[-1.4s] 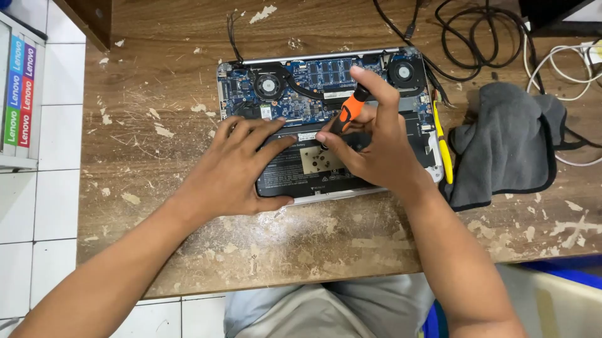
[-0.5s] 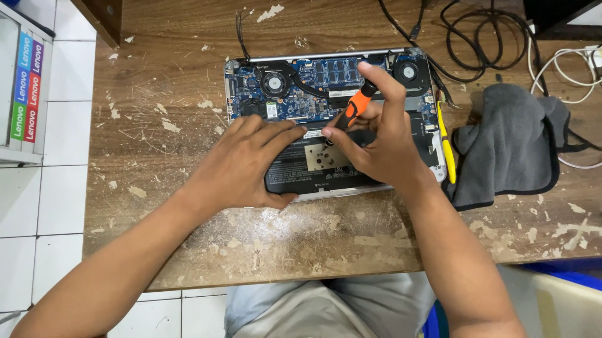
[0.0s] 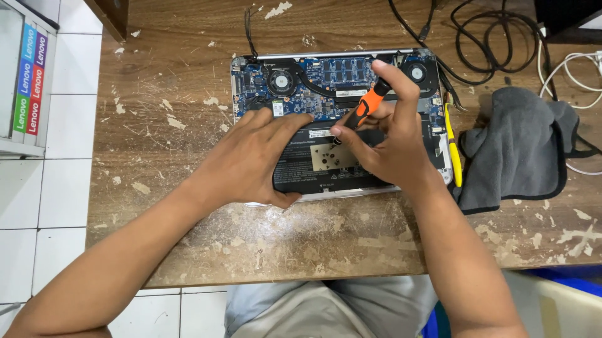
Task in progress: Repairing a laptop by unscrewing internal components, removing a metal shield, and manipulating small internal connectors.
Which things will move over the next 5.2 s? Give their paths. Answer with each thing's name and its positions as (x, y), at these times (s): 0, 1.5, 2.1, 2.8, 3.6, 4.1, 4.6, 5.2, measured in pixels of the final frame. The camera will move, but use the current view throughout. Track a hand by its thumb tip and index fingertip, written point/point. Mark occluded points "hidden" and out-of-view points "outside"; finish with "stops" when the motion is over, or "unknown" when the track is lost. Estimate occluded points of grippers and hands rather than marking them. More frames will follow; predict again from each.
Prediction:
orange and black screwdriver: (366, 106) (396, 105) (424, 103) (433, 99) (436, 97) (428, 90) (406, 101) (375, 112)
opened silver laptop: (339, 127) (340, 124) (357, 117) (351, 113) (331, 122) (308, 148) stops
metal shield plate with screws: (332, 156) (335, 155) (343, 155) (342, 156) (327, 165) (300, 182) (301, 182) (306, 178)
left hand: (297, 201)/(307, 118) (292, 200)/(304, 122) (341, 206)/(344, 121) (361, 202)/(377, 127) (331, 216)/(365, 135) (308, 234)/(335, 153) (322, 193)/(324, 170) (325, 191)/(323, 165)
right hand: (334, 130)/(374, 71) (375, 138)/(396, 58) (406, 126)/(418, 66) (413, 119)/(429, 59) (414, 118)/(432, 56) (408, 111)/(429, 44) (387, 124)/(402, 55) (353, 139)/(375, 66)

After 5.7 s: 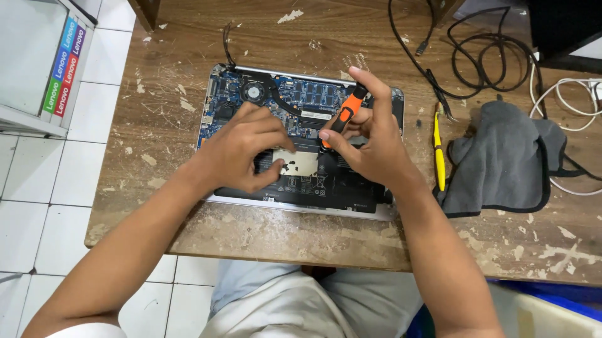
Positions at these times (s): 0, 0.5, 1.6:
orange and black screwdriver: (345, 115) (334, 123) (265, 109)
left hand: (278, 162)/(290, 154) (250, 117)/(267, 119) (239, 139)/(263, 104)
right hand: (322, 135)/(350, 74) (314, 140)/(344, 87) (253, 123)/(265, 72)

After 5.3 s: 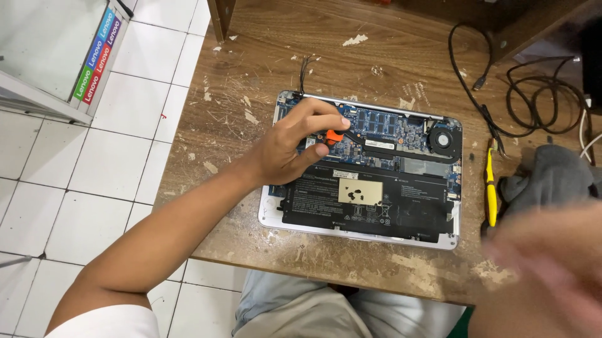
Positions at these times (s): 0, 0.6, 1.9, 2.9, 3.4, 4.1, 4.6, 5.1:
orange and black screwdriver: (331, 138) (333, 138) (335, 133) (434, 140) (437, 139) (433, 142) (421, 147) (417, 155)
left hand: (323, 151)/(344, 125) (320, 154)/(351, 125) (324, 164)/(350, 116) (354, 215)/(361, 180) (359, 210)/(366, 162) (365, 209)/(364, 164) (361, 205)/(352, 165) (355, 217)/(357, 164)
right hand: (517, 247)/(481, 241) (330, 152)/(321, 131) (323, 147)/(323, 118) (407, 153)/(464, 112) (411, 150)/(462, 111) (408, 159)/(446, 120) (397, 166)/(432, 132) (404, 169)/(428, 142)

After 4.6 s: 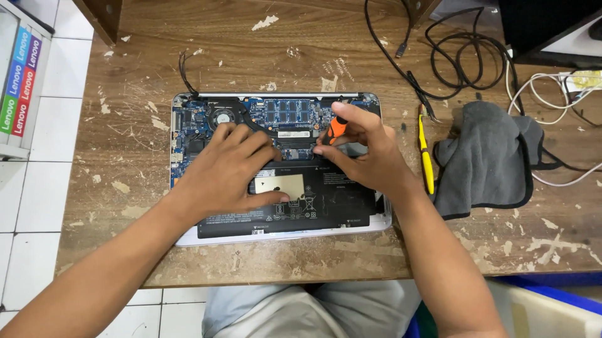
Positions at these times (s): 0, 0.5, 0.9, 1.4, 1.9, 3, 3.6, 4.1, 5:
orange and black screwdriver: (335, 129) (328, 138) (328, 141) (329, 141) (316, 151) (304, 142) (300, 142) (295, 141) (292, 142)
left hand: (289, 200)/(274, 159) (285, 214)/(278, 157) (289, 210)/(294, 167) (292, 210)/(295, 171) (292, 208)/(292, 172) (285, 184)/(270, 164) (278, 187)/(272, 172) (259, 169)/(264, 167) (257, 172)/(271, 164)
right hand: (319, 153)/(336, 111) (323, 155)/(331, 123) (322, 157)/(332, 125) (325, 154)/(331, 130) (321, 158)/(309, 138) (299, 153)/(311, 121) (297, 154)/(304, 118) (296, 153)/(295, 123) (292, 153)/(290, 125)

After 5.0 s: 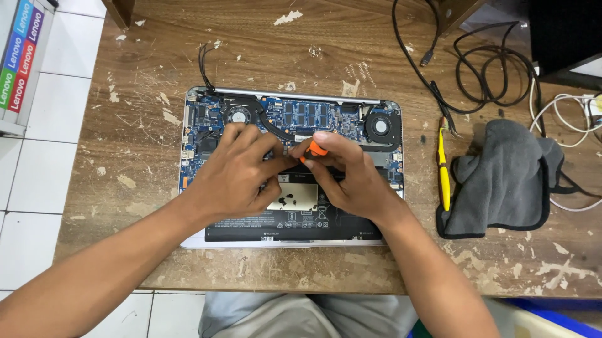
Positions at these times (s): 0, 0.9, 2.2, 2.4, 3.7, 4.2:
orange and black screwdriver: (314, 150) (312, 150) (330, 151) (335, 150) (348, 148) (349, 149)
metal shield plate with screws: (293, 196) (293, 196) (293, 196) (293, 197) (289, 179) (289, 179)
left hand: (271, 177)/(286, 169) (272, 176)/(279, 175) (288, 200)/(288, 182) (292, 219)/(293, 187) (286, 196)/(286, 165) (286, 196)/(287, 166)
right hand: (311, 161)/(315, 133) (305, 162)/(311, 128) (318, 165)/(342, 129) (321, 165)/(351, 127) (329, 164)/(376, 121) (327, 164)/(372, 123)

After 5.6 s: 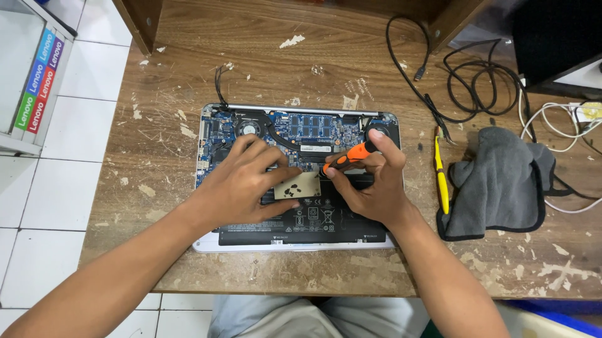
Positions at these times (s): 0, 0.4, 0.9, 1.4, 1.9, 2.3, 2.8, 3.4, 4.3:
left hand: (295, 204)/(297, 175) (295, 204)/(295, 175) (295, 205)/(295, 176) (295, 207)/(295, 180) (279, 86)/(281, 57) (289, 18)/outside (285, 9)/outside (296, 45)/outside (305, 211)/(306, 168)

